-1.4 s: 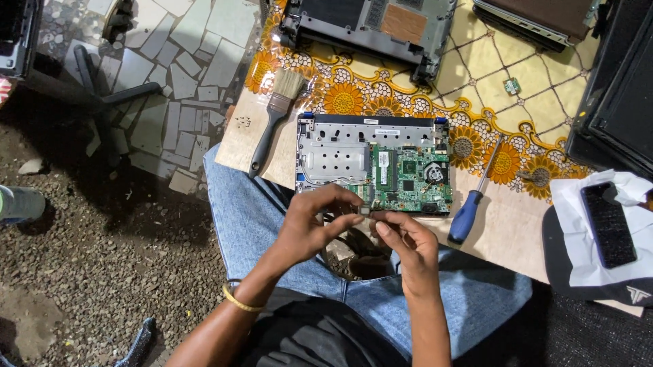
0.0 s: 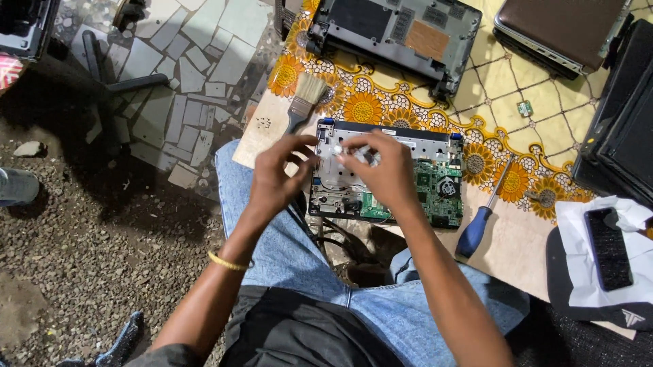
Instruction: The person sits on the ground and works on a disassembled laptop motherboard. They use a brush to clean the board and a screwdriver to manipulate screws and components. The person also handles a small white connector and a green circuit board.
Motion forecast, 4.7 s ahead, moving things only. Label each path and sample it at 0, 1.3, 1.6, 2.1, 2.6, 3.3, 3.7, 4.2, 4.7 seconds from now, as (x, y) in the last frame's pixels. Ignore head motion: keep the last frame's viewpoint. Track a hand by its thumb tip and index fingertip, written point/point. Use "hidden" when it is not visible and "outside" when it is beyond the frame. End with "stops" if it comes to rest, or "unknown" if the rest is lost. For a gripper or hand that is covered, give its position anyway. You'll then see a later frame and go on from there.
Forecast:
small white connector with black cable: (338, 150) (324, 123) (327, 127) (324, 128) (328, 127) (322, 130) stops
left hand: (317, 160)/(319, 142) (322, 134)/(318, 139) (320, 135)/(315, 141) (315, 137)/(315, 140) (334, 136)/(317, 137) (313, 141)/(317, 129) (315, 143)/(322, 131) (318, 140)/(324, 131) (319, 141)/(324, 131)
right hand: (344, 160)/(345, 146) (331, 132)/(332, 117) (332, 133)/(331, 121) (331, 135)/(330, 122) (331, 133)/(334, 121) (334, 136)/(330, 128) (329, 129)/(326, 123) (326, 131)/(327, 125) (323, 132)/(326, 125)

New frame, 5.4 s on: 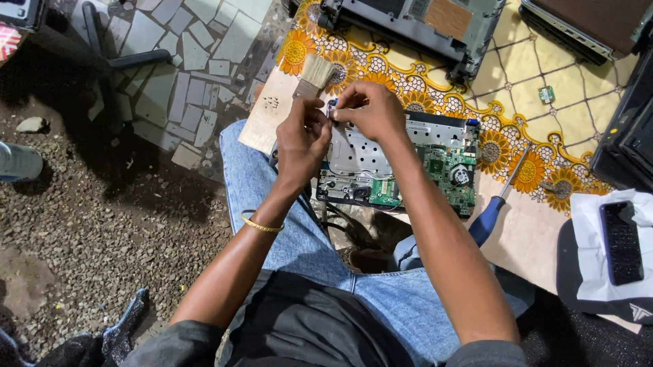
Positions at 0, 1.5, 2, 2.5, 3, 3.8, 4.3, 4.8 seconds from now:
left hand: (327, 128)/(323, 107) (322, 128)/(325, 111) (323, 129)/(325, 109) (323, 128)/(326, 114) (336, 129)/(338, 119) (334, 136)/(341, 129) (325, 127)/(332, 115) (322, 121)/(333, 117)
right hand: (334, 120)/(340, 107) (350, 112)/(342, 101) (346, 110)/(344, 100) (377, 103)/(379, 94) (374, 112)/(380, 101) (347, 108)/(335, 104) (354, 106)/(339, 104) (350, 114)/(341, 108)

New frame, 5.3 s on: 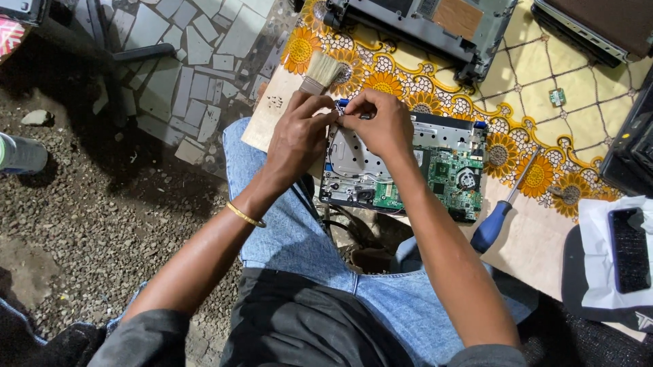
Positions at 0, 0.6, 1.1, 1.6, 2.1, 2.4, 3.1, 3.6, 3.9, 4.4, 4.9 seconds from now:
left hand: (323, 117)/(338, 119) (329, 125)/(336, 120) (333, 112)/(342, 113) (339, 115)/(344, 115) (339, 120)/(343, 113) (338, 120)/(342, 113) (343, 117)/(342, 110) (335, 113)/(347, 112) (320, 135)/(341, 131) (331, 125)/(340, 128) (308, 135)/(326, 129)
right hand: (343, 118)/(348, 113) (347, 125)/(347, 114) (343, 132)/(356, 113) (346, 130)/(351, 128) (349, 134)/(347, 128) (345, 126)/(350, 121) (348, 134)/(358, 129) (345, 132)/(352, 130) stops

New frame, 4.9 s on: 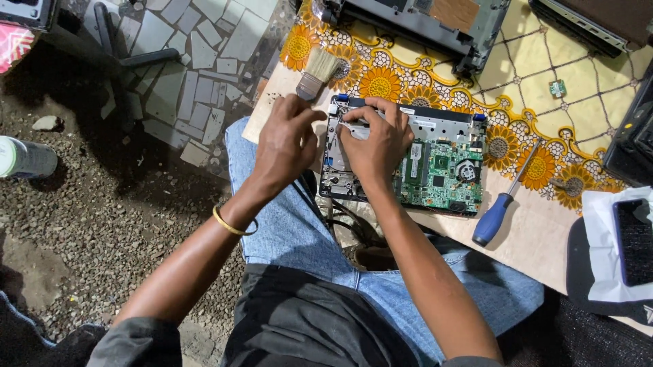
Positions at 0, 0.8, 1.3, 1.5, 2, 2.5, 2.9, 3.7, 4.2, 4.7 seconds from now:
left hand: (306, 130)/(323, 124) (323, 153)/(335, 142) (310, 170)/(322, 162) (306, 170)/(315, 163) (348, 179)/(352, 171) (384, 178)/(385, 178) (384, 188)/(383, 189) (381, 179)/(382, 177) (381, 181)/(383, 178) (382, 191)/(384, 183)
right hand: (342, 126)/(348, 124) (345, 113)/(346, 104) (345, 112)/(348, 106) (365, 129)/(365, 126) (435, 168)/(435, 162) (442, 198)/(447, 194) (437, 200)/(441, 195) (396, 185)/(397, 181) (400, 190)/(403, 189) (401, 188)/(404, 186)

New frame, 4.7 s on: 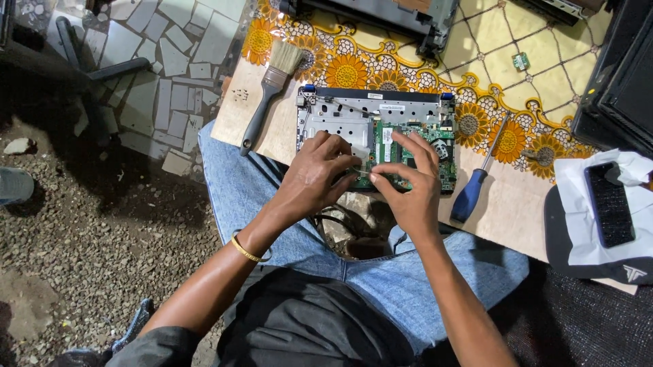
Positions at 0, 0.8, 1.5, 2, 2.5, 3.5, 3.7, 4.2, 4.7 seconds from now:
small green circuit card: (520, 61) (520, 61) (524, 59) (543, 109) (405, 207) (363, 199) stops
left hand: (355, 177)/(356, 168) (317, 199)/(340, 184) (351, 154)/(350, 148) (353, 145)/(347, 142) (362, 165)/(360, 142) (358, 212)/(363, 186) (351, 210)/(350, 182) (352, 207)/(357, 187) (362, 209)/(370, 182)
right hand: (373, 172)/(376, 170) (488, 168)/(491, 164) (519, 61)/(527, 49) (552, 111)/(565, 107) (410, 213)/(416, 202) (370, 208)/(376, 193) (364, 213)/(369, 191) (366, 205)/(371, 196) (374, 195)/(379, 182)

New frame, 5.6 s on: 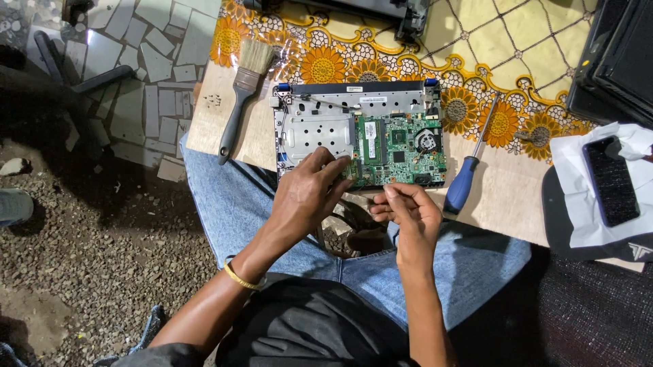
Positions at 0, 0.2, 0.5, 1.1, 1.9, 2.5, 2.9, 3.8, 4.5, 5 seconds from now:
small green circuit card: (350, 171) (359, 190) (353, 183) (347, 170) (350, 165) (355, 168) (354, 168) hidden (353, 167) (353, 162)
left hand: (347, 182)/(349, 164) (354, 187)/(357, 184) (353, 195)/(359, 172) (343, 183)/(348, 168) (346, 178)/(354, 163) (349, 176)/(356, 163) (348, 178)/(356, 165) (348, 177)/(356, 164) (350, 202)/(345, 174) (347, 210)/(342, 173)
right hand: (388, 190)/(387, 186) (367, 195)/(373, 184) (361, 193)/(364, 183) (426, 178)/(428, 170) (419, 149)/(438, 132) (420, 151)/(437, 133) (417, 151)/(435, 134) (422, 148)/(436, 132) (418, 149)/(436, 133) (481, 144)/(487, 131)

